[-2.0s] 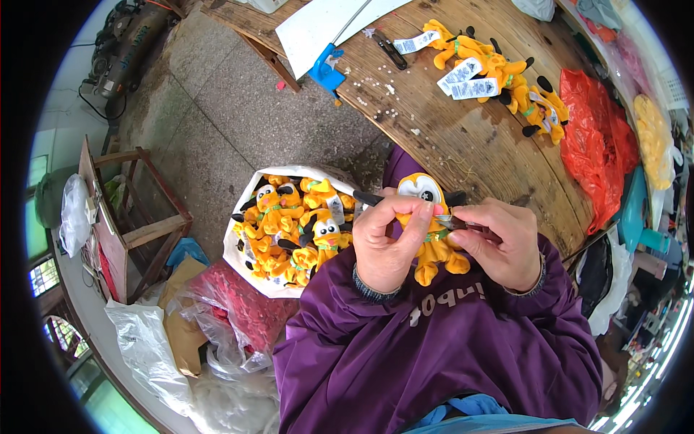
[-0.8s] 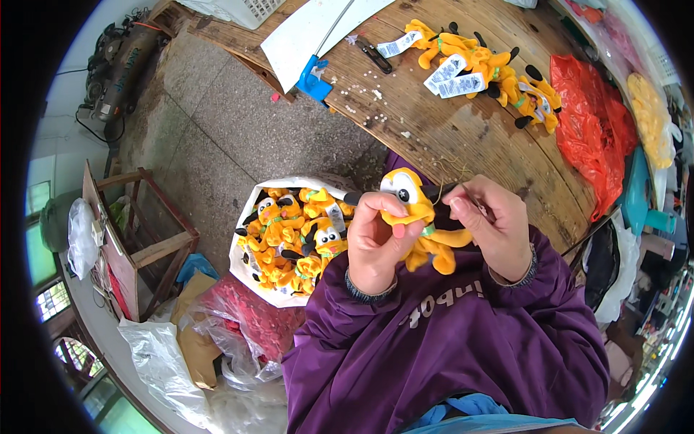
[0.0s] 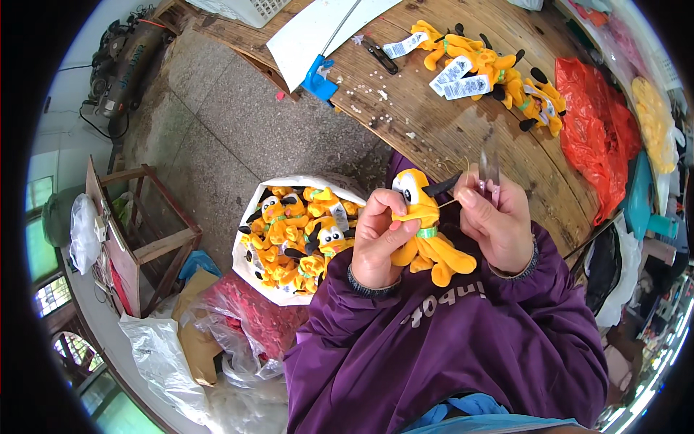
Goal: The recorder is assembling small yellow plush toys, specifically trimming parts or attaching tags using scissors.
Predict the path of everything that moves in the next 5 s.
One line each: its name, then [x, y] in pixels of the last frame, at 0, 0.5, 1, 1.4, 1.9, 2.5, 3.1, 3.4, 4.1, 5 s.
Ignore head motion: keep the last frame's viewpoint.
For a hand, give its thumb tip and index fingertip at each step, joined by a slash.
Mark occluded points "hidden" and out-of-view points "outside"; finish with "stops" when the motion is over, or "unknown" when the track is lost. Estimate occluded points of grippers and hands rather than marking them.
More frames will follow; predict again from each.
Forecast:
yellow plush dog with green collar: [425, 226] [415, 226] [421, 229] [426, 217] [427, 206] [424, 203] [427, 201] [433, 198] [435, 197] [450, 210]
metal thread snips: [489, 174] [449, 220] [451, 218] [475, 193] [463, 210] [445, 217] [451, 212] [453, 210] [455, 208] [478, 149]
left hand: [411, 226]/[397, 212] [402, 226]/[388, 210] [411, 228]/[398, 210] [412, 222]/[404, 193] [418, 226]/[405, 199] [420, 224]/[411, 213] [419, 220]/[416, 211] [428, 221]/[423, 213] [431, 220]/[426, 212] [435, 228]/[432, 212]
right hand: [462, 198]/[457, 192] [449, 231]/[446, 208] [446, 226]/[444, 208] [460, 203]/[454, 187] [458, 218]/[455, 188] [450, 227]/[446, 202] unknown

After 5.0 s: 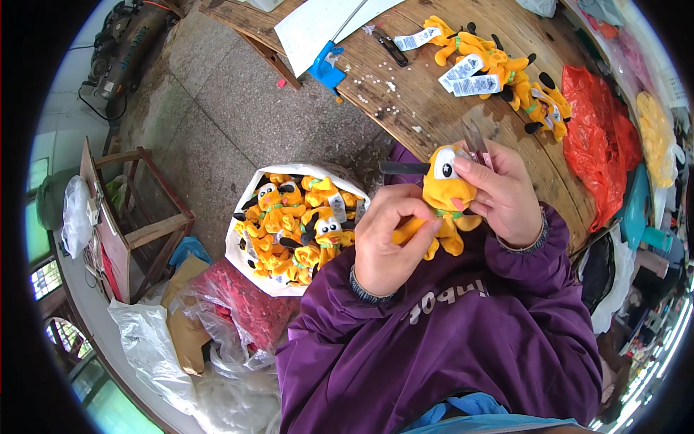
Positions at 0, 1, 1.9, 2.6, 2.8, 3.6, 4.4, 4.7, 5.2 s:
yellow plush dog with green collar: [446, 206] [436, 216] [433, 218] [362, 227] [287, 248] stops
yellow plush dog with green collar: [554, 102] [554, 102] [554, 102] [554, 102] [554, 102] [535, 92] [480, 150] [452, 189] [448, 209]
metal thread snips: [477, 146] [475, 180] [474, 155] [506, 156] [492, 161] [548, 103] [498, 193] [465, 251] [488, 196]
left hand: [429, 223]/[428, 207] [431, 226]/[427, 201] [409, 228]/[410, 204] [359, 229]/[354, 213] [281, 242]/[276, 233] [301, 225]/[300, 213] [446, 185]/[441, 140] [428, 205]/[426, 171] [435, 222]/[431, 204]
right hand: [458, 166]/[447, 161] [462, 186]/[460, 175] [461, 171]/[462, 188] [492, 165]/[475, 177] [486, 159]/[471, 168] [540, 111]/[547, 100] [490, 186]/[496, 160] [454, 245]/[445, 226] [468, 201]/[467, 187]

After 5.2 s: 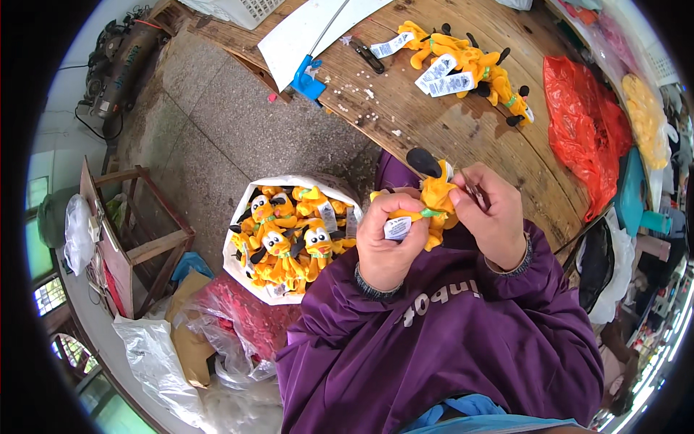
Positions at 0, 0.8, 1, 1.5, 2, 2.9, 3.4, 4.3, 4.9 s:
yellow plush dog with green collar: [432, 208] [430, 210] [428, 210] [418, 216] [413, 211] [405, 207] stops
metal thread snips: [474, 193] [479, 178] [478, 177] [475, 175] [467, 169] [446, 216] [438, 215] [453, 207] [459, 223]
left hand: [423, 223]/[418, 206] [422, 228]/[412, 215] [423, 224]/[412, 211] [421, 232]/[414, 228] [416, 231]/[411, 227] [408, 220]/[389, 200] unknown
right hand: [455, 200]/[452, 187] [451, 199]/[452, 191] [453, 201]/[454, 195] [451, 198]/[448, 191] [447, 197]/[444, 190] [444, 228]/[449, 196] [443, 223]/[446, 202] [446, 223]/[452, 199] [441, 212]/[439, 204]

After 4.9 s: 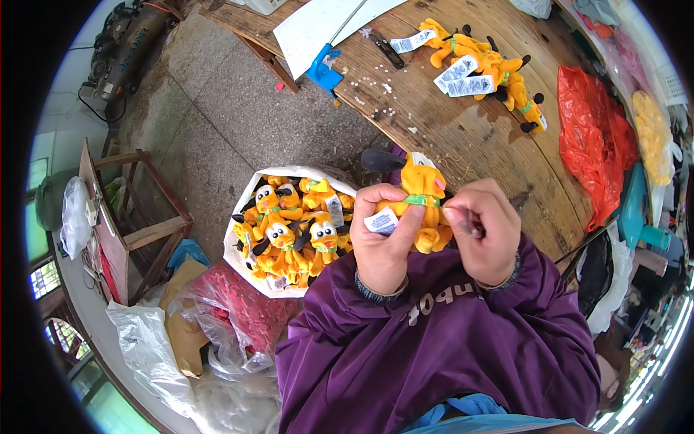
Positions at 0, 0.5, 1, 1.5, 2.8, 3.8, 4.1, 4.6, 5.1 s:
yellow plush dog with green collar: [423, 201] [417, 200] [427, 202] [435, 219] [429, 210] [432, 210] [431, 212] [438, 215] [433, 211]
metal thread snips: [471, 222] [489, 198] [468, 196] [484, 170] [449, 219] [462, 227] [448, 243] [493, 206] [459, 221]
left hand: [418, 214]/[398, 196] [397, 203]/[391, 187] [416, 215]/[407, 189] [440, 240]/[424, 211] [427, 233]/[409, 212] [430, 234]/[413, 211] [431, 237]/[420, 212] [438, 237]/[425, 212] [431, 231]/[416, 209]
right hand: [454, 210]/[452, 203] [469, 184]/[468, 166] [461, 198]/[460, 179] [465, 193]/[458, 184] [453, 228]/[459, 210] [458, 229]/[463, 204] [448, 224]/[445, 214] [458, 214]/[456, 201] [460, 228]/[466, 206]

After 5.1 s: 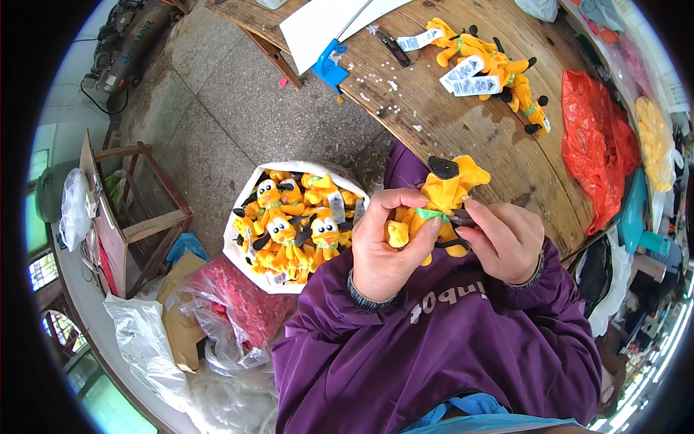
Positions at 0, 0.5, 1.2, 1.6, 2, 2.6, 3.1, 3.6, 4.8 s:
yellow plush dog with green collar: [436, 207] [438, 208] [430, 210] [422, 197] [421, 203] [425, 204] [403, 190] [414, 191] [408, 205]
metal thread snips: [462, 218] [457, 213] [475, 205] [501, 215] [464, 213] [482, 204] [490, 214] [456, 195] [446, 205]
left hand: [434, 228]/[420, 205] [436, 230]/[420, 207] [424, 227]/[422, 211] [415, 221]/[418, 214] [429, 223]/[427, 224] [426, 226]/[428, 226] [400, 207]/[379, 182] [408, 213]/[392, 182] [420, 208]/[413, 196]
right hand: [463, 226]/[469, 203] [460, 220]/[464, 203] [454, 209]/[452, 181] [471, 218]/[472, 191] [451, 216]/[445, 190] [456, 209]/[457, 193] [465, 212]/[464, 196] [451, 196]/[452, 178] [450, 217]/[448, 194]

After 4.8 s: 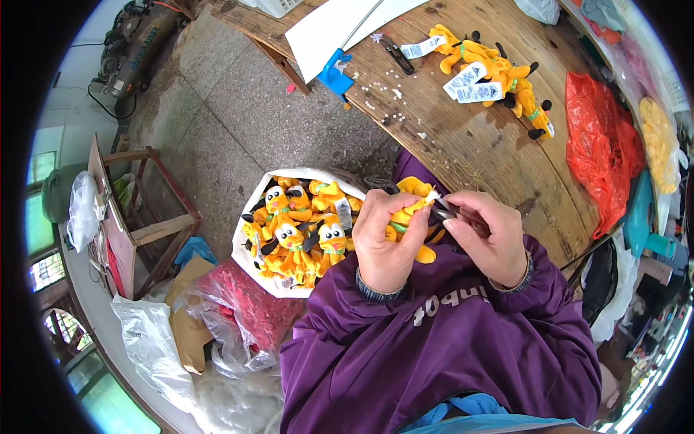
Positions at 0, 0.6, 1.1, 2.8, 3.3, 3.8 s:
yellow plush dog with green collar: [413, 212] [411, 214] [299, 209] [328, 222] stops
metal thread snips: [450, 212] [467, 195] [481, 194] hidden hidden hidden
left hand: [424, 215]/[417, 203] [428, 219]/[418, 199] [305, 221]/[288, 204] [305, 231]/[301, 230] [302, 236]/[299, 237] [309, 231]/[303, 232]
right hand: [454, 223]/[452, 200] [467, 202]/[460, 186] [488, 177]/[476, 165] [470, 183]/[459, 177] stops

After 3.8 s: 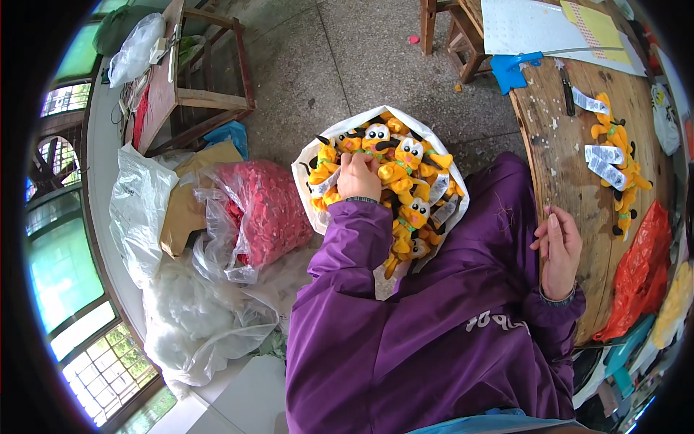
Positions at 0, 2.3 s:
left hand: [373, 163]/[367, 161] [335, 154]/[334, 154]

